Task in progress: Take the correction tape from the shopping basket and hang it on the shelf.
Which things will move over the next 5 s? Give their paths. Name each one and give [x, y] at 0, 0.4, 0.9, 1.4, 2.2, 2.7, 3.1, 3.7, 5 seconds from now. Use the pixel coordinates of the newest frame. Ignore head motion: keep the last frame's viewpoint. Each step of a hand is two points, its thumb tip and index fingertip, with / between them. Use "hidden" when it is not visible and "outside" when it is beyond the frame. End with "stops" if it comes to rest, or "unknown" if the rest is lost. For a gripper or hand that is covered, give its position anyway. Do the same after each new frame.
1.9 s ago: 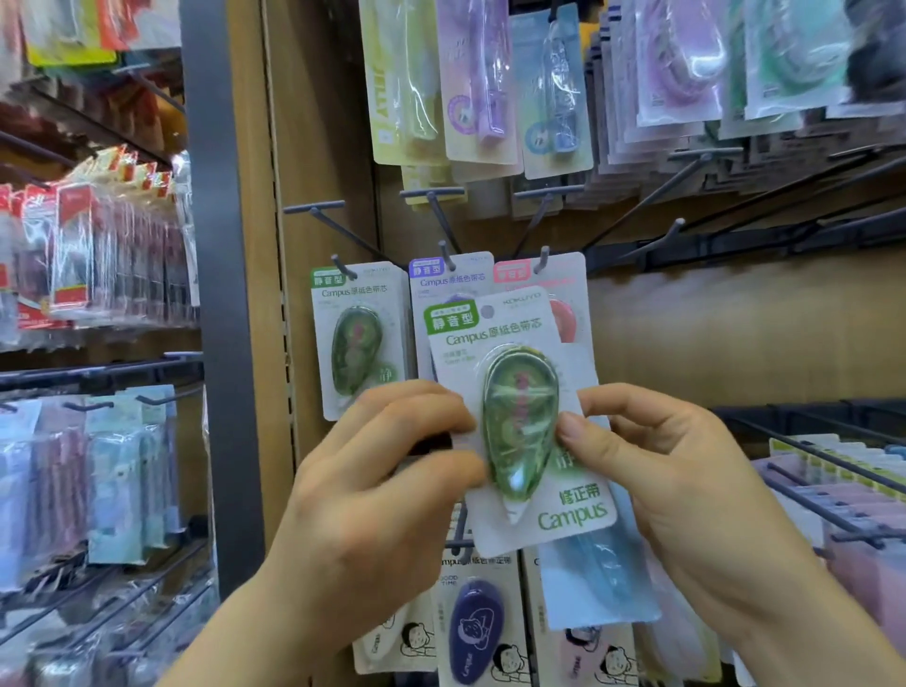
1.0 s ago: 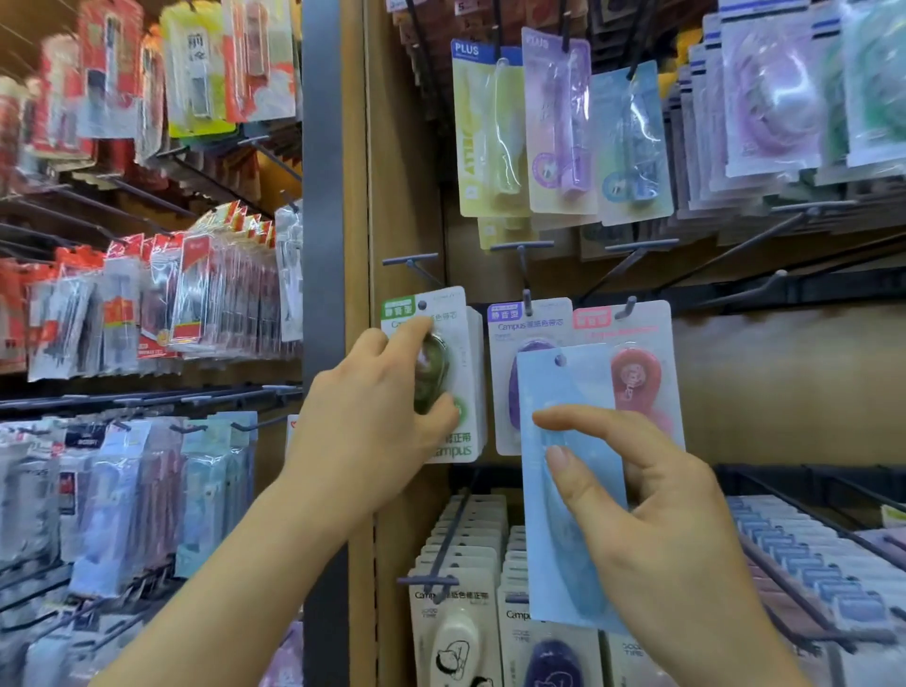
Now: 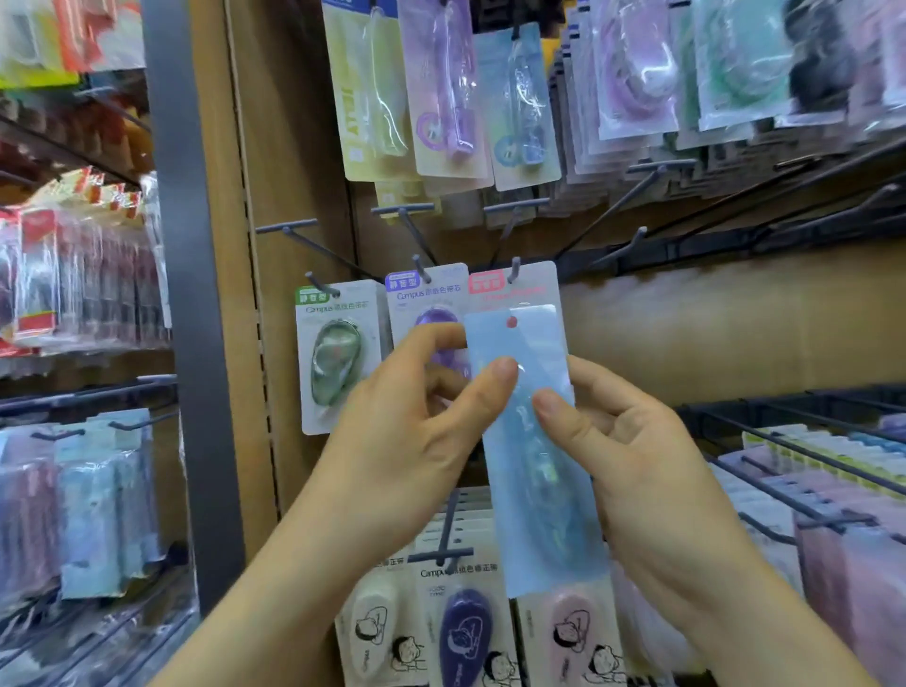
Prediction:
blue correction tape pack: [538, 450] [676, 437] outside outside outside outside stops
left hand: [513, 356]/[500, 346] [624, 348]/[616, 335] outside outside outside outside outside unknown
right hand: [537, 401]/[515, 362] [707, 513]/[744, 334] outside outside outside outside outside unknown

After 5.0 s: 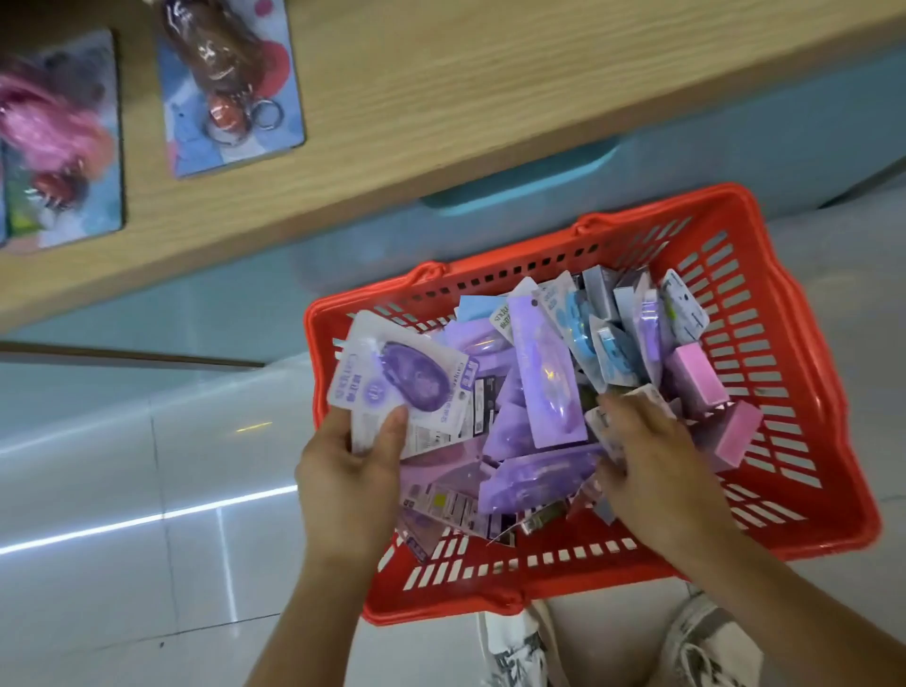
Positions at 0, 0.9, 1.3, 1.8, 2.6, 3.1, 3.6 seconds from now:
purple Campus correction tape pack: [403, 382] [784, 446] [754, 463] hidden hidden hidden hidden
blue correction tape pack: hidden [756, 549] [722, 565] hidden hidden hidden hidden
pink correction tape pack: hidden [685, 489] [652, 492] hidden hidden hidden hidden
left hand: [396, 409]/[390, 409] [528, 494]/[478, 433] [497, 449]/[503, 449] unknown
right hand: [591, 457]/[597, 390] [783, 479]/[699, 418] [720, 457]/[683, 425] unknown

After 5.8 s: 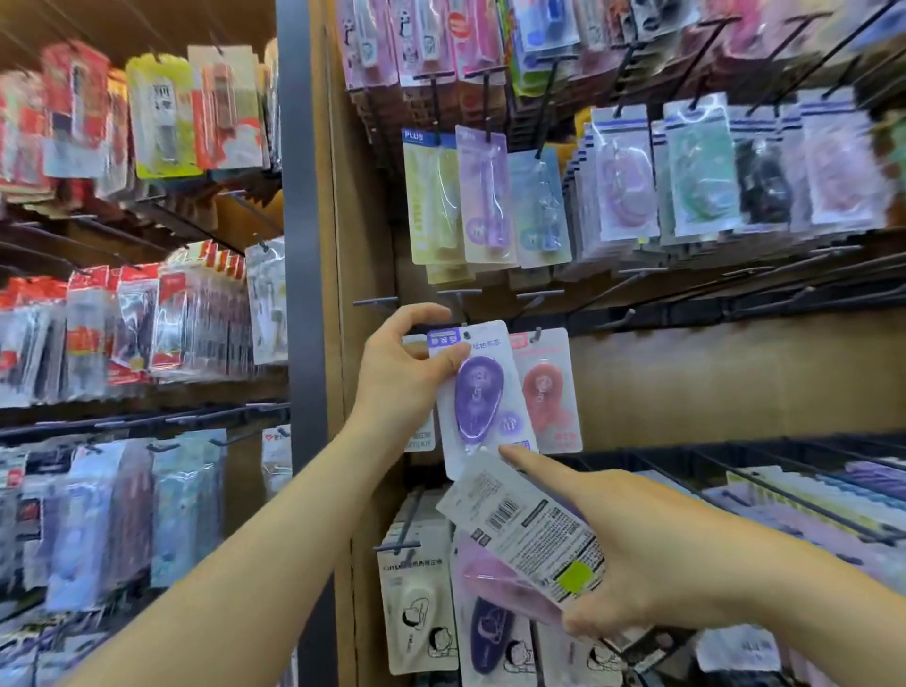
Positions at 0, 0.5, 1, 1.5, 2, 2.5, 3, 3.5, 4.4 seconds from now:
blue correction tape pack: hidden hidden [547, 498] [601, 472] [634, 462] [687, 493] [777, 520] outside outside
purple correction tape pack: hidden hidden hidden [690, 585] [651, 605] [545, 487] [520, 492] [715, 531] outside
pink correction tape pack: hidden hidden [507, 527] [556, 518] [567, 481] [616, 533] [596, 526] [840, 596] outside

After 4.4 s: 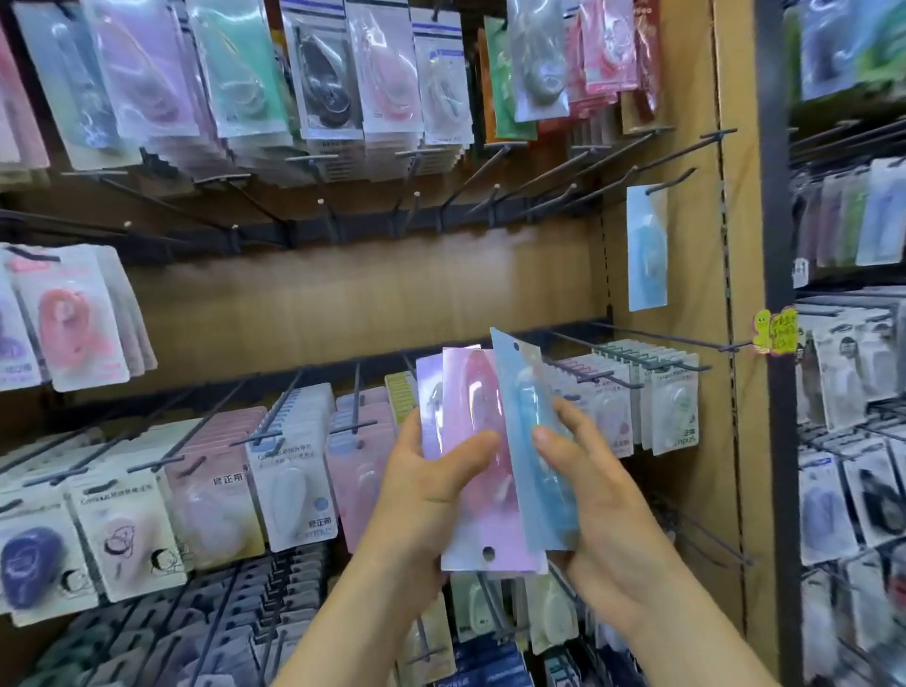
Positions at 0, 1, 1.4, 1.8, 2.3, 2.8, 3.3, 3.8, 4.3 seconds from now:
blue correction tape pack: [538, 439] [687, 351] [757, 287] [775, 251] [761, 220] [761, 219] [738, 217] stops
purple correction tape pack: hidden [729, 352] [781, 290] [799, 251] [781, 261] [776, 264] [798, 245] [731, 252] [685, 281]
purple correction tape pack: [430, 404] hidden hidden hidden [652, 348] [636, 352] [628, 364] hidden hidden
pink correction tape pack: [484, 460] [599, 416] [677, 376] [690, 361] [659, 313] [660, 326] [643, 337] [638, 311] [623, 336]
left hand: [511, 452]/[486, 396] [608, 379]/[636, 363] [720, 357]/[698, 335] [725, 305]/[717, 307] [692, 265]/[694, 278] [692, 274]/[694, 288] [664, 292]/[683, 306] [663, 266]/[670, 275] [638, 264]/[653, 285]
right hand: [516, 440]/[528, 395] [675, 358]/[687, 304] [732, 310]/[754, 256] [755, 266]/[778, 218] [751, 255]/[760, 223] [747, 246]/[759, 220] [752, 254]/[786, 214] [724, 272]/[732, 213] [675, 322]/[682, 246]

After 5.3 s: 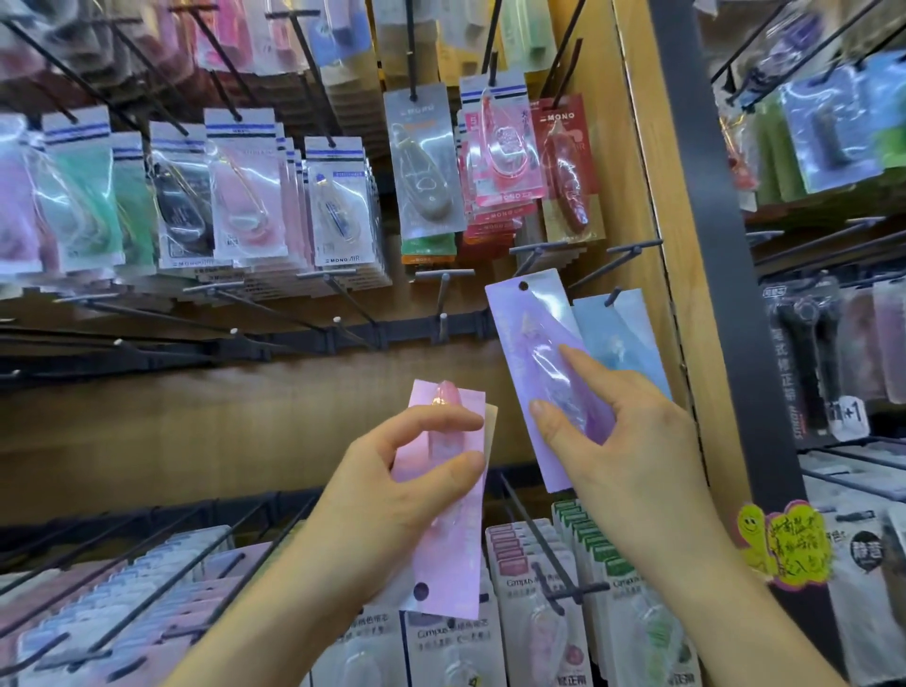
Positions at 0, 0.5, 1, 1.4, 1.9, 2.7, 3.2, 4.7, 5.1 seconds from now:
purple correction tape pack: [549, 380] [534, 393] [500, 401] stops
purple correction tape pack: [490, 432] [482, 429] [501, 446] [501, 468] [502, 472] [556, 382] [533, 391] [528, 384] [528, 384]
pink correction tape pack: [442, 496] [431, 499] [452, 493] [450, 485] [383, 500] [449, 481] [444, 493] [474, 494] [463, 414]
left hand: [484, 456]/[489, 426] [477, 457]/[483, 424] [488, 467]/[432, 371] [473, 460]/[456, 391] [420, 467]/[447, 465] [482, 440]/[509, 410] [475, 484]/[474, 352] [408, 418]/[415, 383] [457, 419]/[450, 333]
right hand: [536, 401]/[560, 333] [517, 392]/[538, 352] [483, 478]/[466, 454] [499, 517]/[491, 443] [524, 492]/[522, 442] [543, 387]/[556, 348] [528, 371]/[542, 351] [478, 555]/[479, 429] [448, 448]/[473, 361]

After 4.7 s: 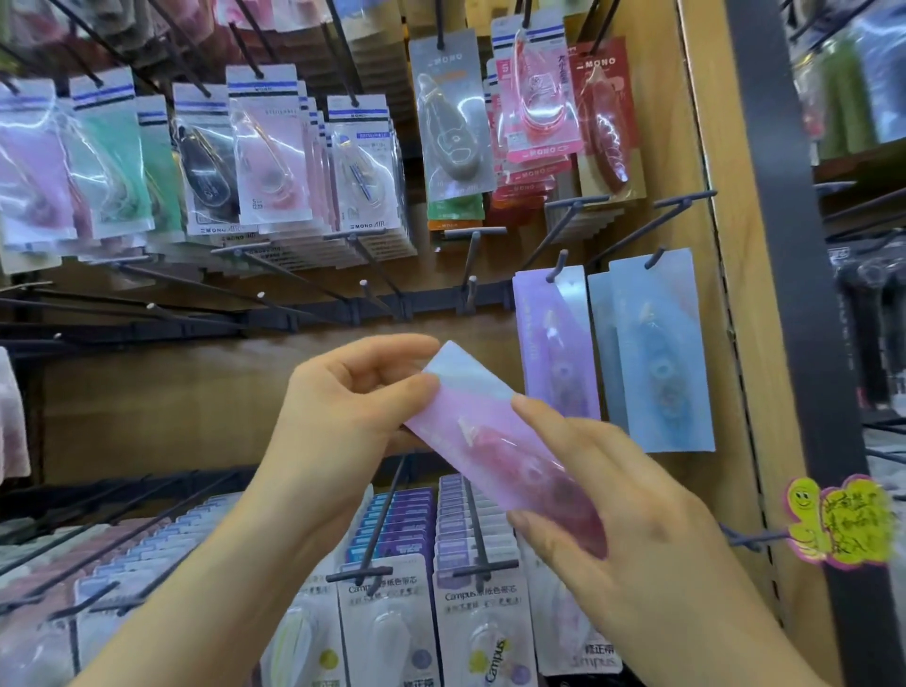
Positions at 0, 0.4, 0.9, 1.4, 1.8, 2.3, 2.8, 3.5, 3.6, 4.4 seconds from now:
blue correction tape pack: [661, 351] [661, 351] [661, 351] [661, 351] [658, 335] [634, 332] [602, 406] hidden hidden hidden
pink correction tape pack: [510, 456] [497, 373] [488, 373] [471, 379] [476, 375] [496, 367] [435, 413] hidden hidden hidden
left hand: [437, 381]/[445, 346] [489, 383]/[482, 291] [458, 365]/[451, 277] [446, 369]/[450, 305] [450, 387]/[444, 304] [482, 393]/[507, 322] [419, 641]/[469, 618] unknown
right hand: [511, 519]/[512, 392] [480, 410]/[506, 322] [462, 397]/[495, 303] [639, 353]/[661, 279] [614, 384]/[646, 292] [607, 353]/[612, 290] [550, 679]/[502, 619] unknown

